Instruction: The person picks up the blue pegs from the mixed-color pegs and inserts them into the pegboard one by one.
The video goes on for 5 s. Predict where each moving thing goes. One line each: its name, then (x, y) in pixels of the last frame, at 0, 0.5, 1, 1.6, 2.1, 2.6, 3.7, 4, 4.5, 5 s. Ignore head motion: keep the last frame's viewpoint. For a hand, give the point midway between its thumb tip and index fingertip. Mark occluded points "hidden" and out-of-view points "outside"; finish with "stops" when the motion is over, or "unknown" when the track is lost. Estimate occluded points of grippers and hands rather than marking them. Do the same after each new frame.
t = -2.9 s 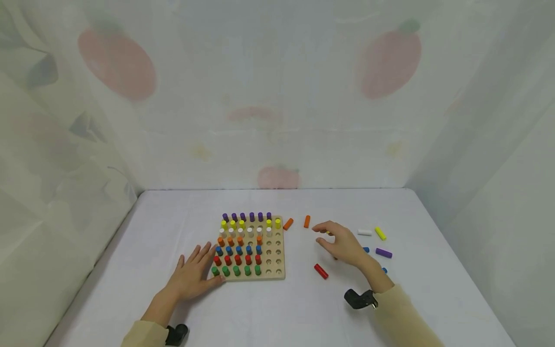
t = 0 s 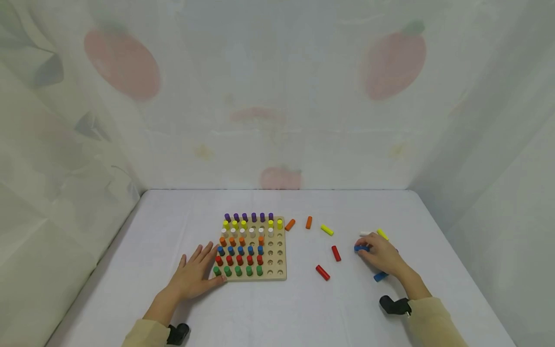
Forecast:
blue peg: (362, 249) (353, 245) (342, 241) (327, 238) (315, 237) (300, 239) (273, 246) stops
right hand: (352, 251) (343, 247) (333, 244) (320, 243) (307, 241) (293, 243) (266, 247) (264, 248) stops

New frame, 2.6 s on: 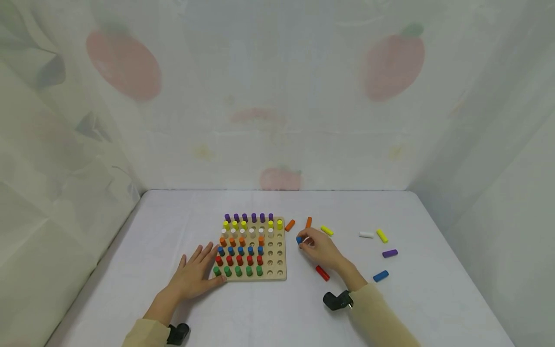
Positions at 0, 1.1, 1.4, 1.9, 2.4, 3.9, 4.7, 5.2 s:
blue peg: (300, 239) (273, 246) (272, 248) stops
right hand: (292, 244) (266, 247) (264, 248) (263, 250) (264, 251) (291, 246) (327, 247) (352, 254)

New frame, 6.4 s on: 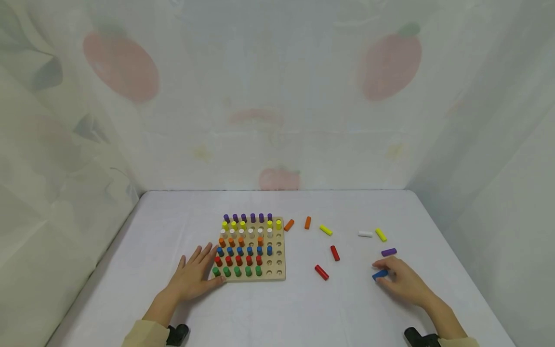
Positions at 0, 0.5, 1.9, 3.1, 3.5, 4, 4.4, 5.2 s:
blue peg: (380, 275) (380, 275) (378, 270) (335, 249) (323, 246) (300, 244) (288, 245) (279, 248)
right hand: (371, 275) (371, 277) (368, 272) (329, 252) (316, 249) (291, 248) (280, 247) (271, 249)

